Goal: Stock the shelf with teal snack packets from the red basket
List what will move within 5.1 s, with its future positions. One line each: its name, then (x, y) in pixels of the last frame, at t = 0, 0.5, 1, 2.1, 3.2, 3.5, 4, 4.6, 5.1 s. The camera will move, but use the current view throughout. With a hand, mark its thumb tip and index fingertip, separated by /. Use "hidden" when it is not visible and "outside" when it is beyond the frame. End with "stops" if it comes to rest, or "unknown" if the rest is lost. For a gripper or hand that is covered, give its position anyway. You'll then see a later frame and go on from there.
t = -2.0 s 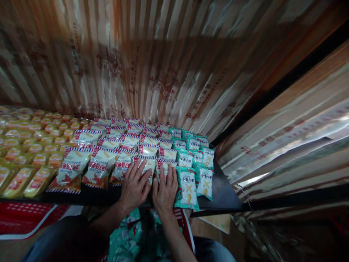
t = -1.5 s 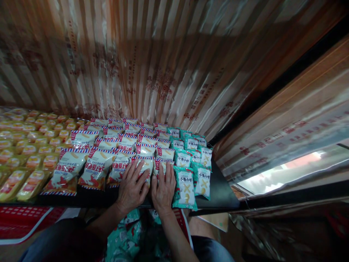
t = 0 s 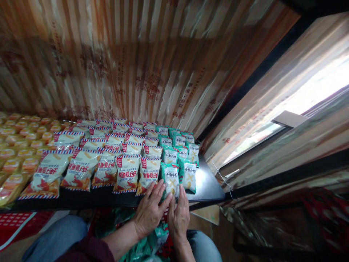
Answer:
teal snack packet: (171, 181) (173, 178) (173, 177) (171, 173) (173, 172) (171, 172) (171, 172) (171, 174) (171, 176)
left hand: (167, 207)/(173, 195) (168, 205)/(173, 191) (170, 204)/(174, 190) (164, 199)/(167, 187) (155, 191)/(162, 180) (155, 192)/(161, 180) (157, 192)/(161, 179) (157, 193)/(161, 180) (159, 198)/(164, 185)
right hand: (172, 198)/(180, 186) (171, 196)/(180, 185) (172, 194)/(183, 183) (171, 187)/(177, 176) (167, 179)/(174, 169) (165, 180)/(170, 168) (164, 181)/(169, 168) (164, 183)/(171, 170) (171, 190)/(178, 178)

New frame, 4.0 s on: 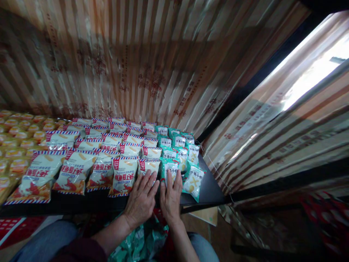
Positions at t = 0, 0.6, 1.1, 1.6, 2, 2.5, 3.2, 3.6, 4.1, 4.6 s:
teal snack packet: (193, 180) (193, 180) (193, 180) (193, 181) (194, 178) (194, 178) (188, 173) stops
left hand: (156, 195)/(160, 181) (155, 196)/(160, 183) (157, 202)/(163, 188) (162, 214)/(171, 200) (156, 212)/(172, 199) (154, 212)/(172, 200) (156, 211)/(172, 200) (155, 211)/(171, 199) (162, 226)/(174, 220) (125, 238)/(131, 234)
right hand: (163, 183)/(168, 170) (164, 186)/(171, 173) (170, 194)/(177, 181) (187, 188)/(202, 182) (185, 183)/(202, 178) (188, 184)/(205, 179) (186, 180)/(195, 169) (184, 180)/(195, 169) (192, 190)/(206, 179) (141, 258)/(136, 230)

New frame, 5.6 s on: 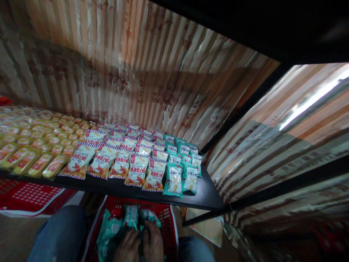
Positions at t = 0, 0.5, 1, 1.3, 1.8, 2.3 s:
left hand: (135, 249)/(142, 242) (119, 221)/(117, 210) (134, 218)/(134, 218) (139, 226)/(140, 224) (136, 235)/(135, 225) (132, 257)/(135, 236)
right hand: (147, 231)/(143, 222) (149, 229)/(159, 222) (148, 223)/(147, 213) (145, 225)/(143, 217) (146, 227)/(142, 218) (145, 229)/(142, 223)

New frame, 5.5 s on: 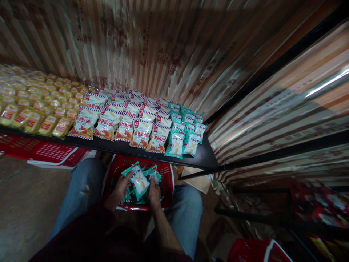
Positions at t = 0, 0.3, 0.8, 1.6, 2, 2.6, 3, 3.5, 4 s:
right hand: (153, 177)/(147, 186) (146, 179)/(146, 183) (145, 181)/(148, 184) (144, 184)/(147, 185) (145, 182)/(146, 182) (140, 195)/(135, 192) (138, 195)/(134, 193) (137, 192)/(136, 184) (143, 184)/(146, 177)

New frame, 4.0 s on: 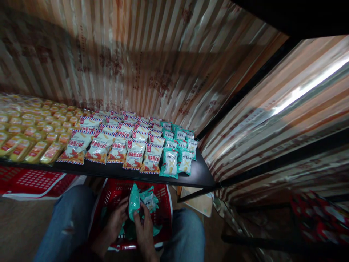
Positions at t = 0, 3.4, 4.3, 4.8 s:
teal snack packet: (134, 202) (140, 208) (148, 203) (151, 200)
left hand: (128, 203)/(130, 197) (137, 204)/(135, 204) (147, 200)/(144, 194) (149, 197)/(144, 193)

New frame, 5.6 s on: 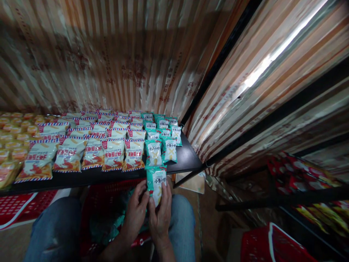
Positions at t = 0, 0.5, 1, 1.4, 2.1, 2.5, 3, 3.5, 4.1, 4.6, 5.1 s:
teal snack packet: (156, 183) (169, 178) (184, 166) (192, 158) (187, 146) (184, 141) (180, 139) (179, 139) (179, 143) stops
left hand: (150, 189)/(149, 182) (162, 182)/(164, 177) (181, 175)/(179, 166) (188, 167)/(187, 161) (189, 160)/(189, 157) (186, 162)/(187, 157) (185, 165)/(185, 158) (181, 168)/(183, 162) (167, 181)/(171, 179) (145, 204)/(142, 208) unknown
right hand: (152, 199)/(163, 184) (161, 189)/(176, 178) (178, 176)/(191, 167) (186, 166)/(197, 158) (184, 152)/(194, 145) (180, 146)/(189, 139) (178, 144)/(183, 137) (178, 143)/(182, 136) (182, 147)/(187, 140) (181, 152)/(187, 145) (137, 198)/(137, 190)

